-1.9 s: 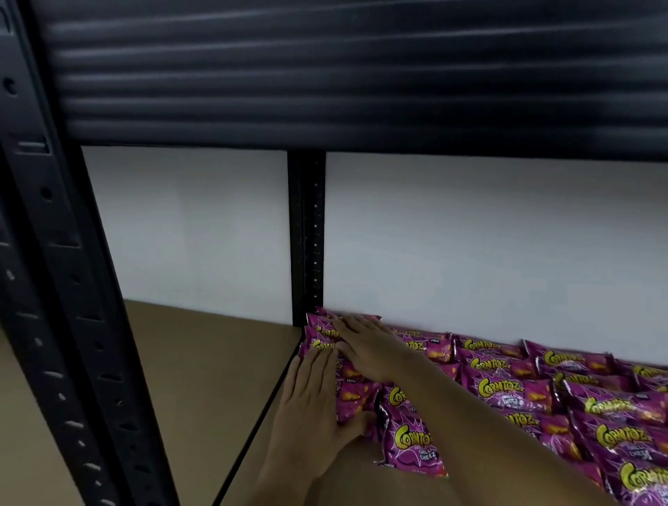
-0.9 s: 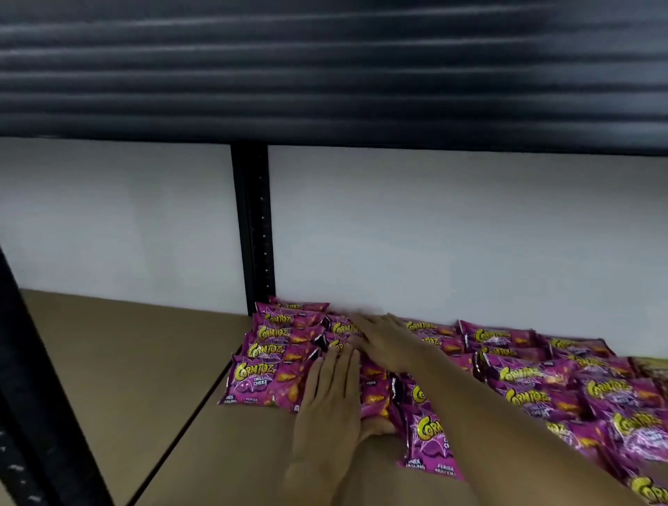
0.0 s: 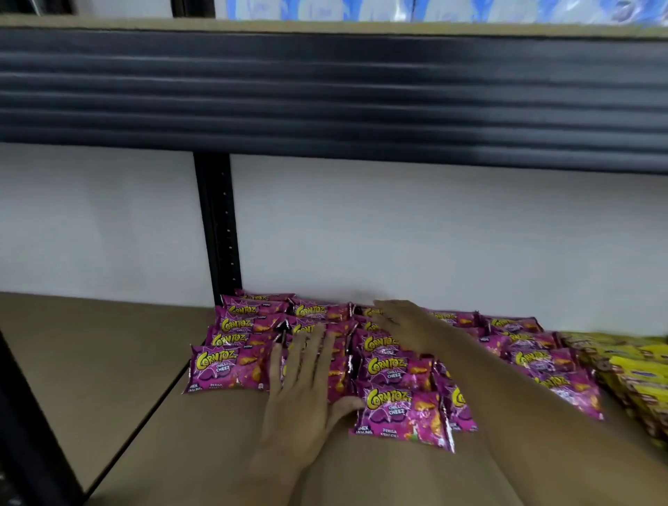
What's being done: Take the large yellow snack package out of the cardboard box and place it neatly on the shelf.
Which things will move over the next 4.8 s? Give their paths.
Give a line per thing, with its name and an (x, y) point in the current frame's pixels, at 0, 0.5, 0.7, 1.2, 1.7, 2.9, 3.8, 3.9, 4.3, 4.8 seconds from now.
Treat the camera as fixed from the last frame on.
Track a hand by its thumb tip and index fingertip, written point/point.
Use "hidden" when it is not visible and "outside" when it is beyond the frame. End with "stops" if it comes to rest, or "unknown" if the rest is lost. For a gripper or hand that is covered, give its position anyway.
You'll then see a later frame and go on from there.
purple Corntoz snack packet: (457, 405) (457, 405) (457, 405) (457, 405) (457, 405) (481, 394) (498, 403) (496, 405) (499, 413) (497, 420)
purple Corntoz snack packet: hidden hidden hidden (537, 470) (537, 470) (537, 470) (568, 439) (562, 431) (560, 421) (554, 407)
purple Corntoz snack packet: (403, 415) (412, 402) (404, 394) (400, 390) (385, 397) stops
left hand: (362, 398)/(327, 339) (449, 425)/(401, 361) (438, 408)/(397, 357) (440, 413)/(397, 349) (500, 437)/(446, 371) (515, 402)/(475, 355) (667, 472)/(580, 386) (648, 450)/(566, 378) (657, 454)/(586, 409) (644, 438)/(579, 378)
right hand: (375, 317)/(375, 301) (382, 316)/(379, 316) (384, 318)/(379, 315) (401, 304)/(394, 298) (476, 339)/(472, 341) (472, 329)/(458, 312) (543, 341)/(523, 330) (538, 336)/(519, 327) (532, 340)/(512, 327) (535, 338)/(513, 323)

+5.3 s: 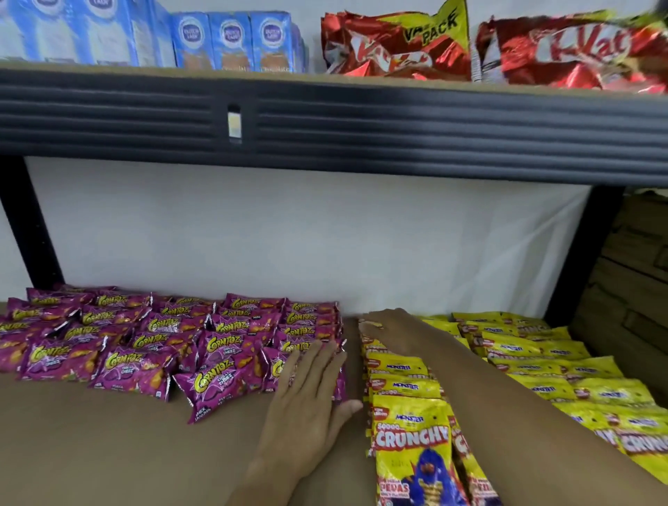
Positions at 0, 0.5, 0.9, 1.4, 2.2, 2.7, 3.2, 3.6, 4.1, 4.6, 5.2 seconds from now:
left hand: (359, 399)/(341, 358) (469, 459)/(409, 398) (454, 444)/(401, 399) (463, 455)/(411, 382) (544, 485)/(483, 422) (544, 483)/(483, 414) outside/(574, 434) outside/(552, 425) (631, 491)/(549, 403) outside/(637, 447) outside/(609, 433)
right hand: (362, 325)/(359, 319) (381, 339)/(388, 319) (365, 345)/(374, 321) (390, 325)/(394, 308) (431, 353)/(428, 333) (436, 344)/(430, 326) (511, 342)/(502, 329) (496, 354)/(488, 331) (501, 346)/(490, 326) (567, 348)/(555, 335) (546, 349)/(535, 327)

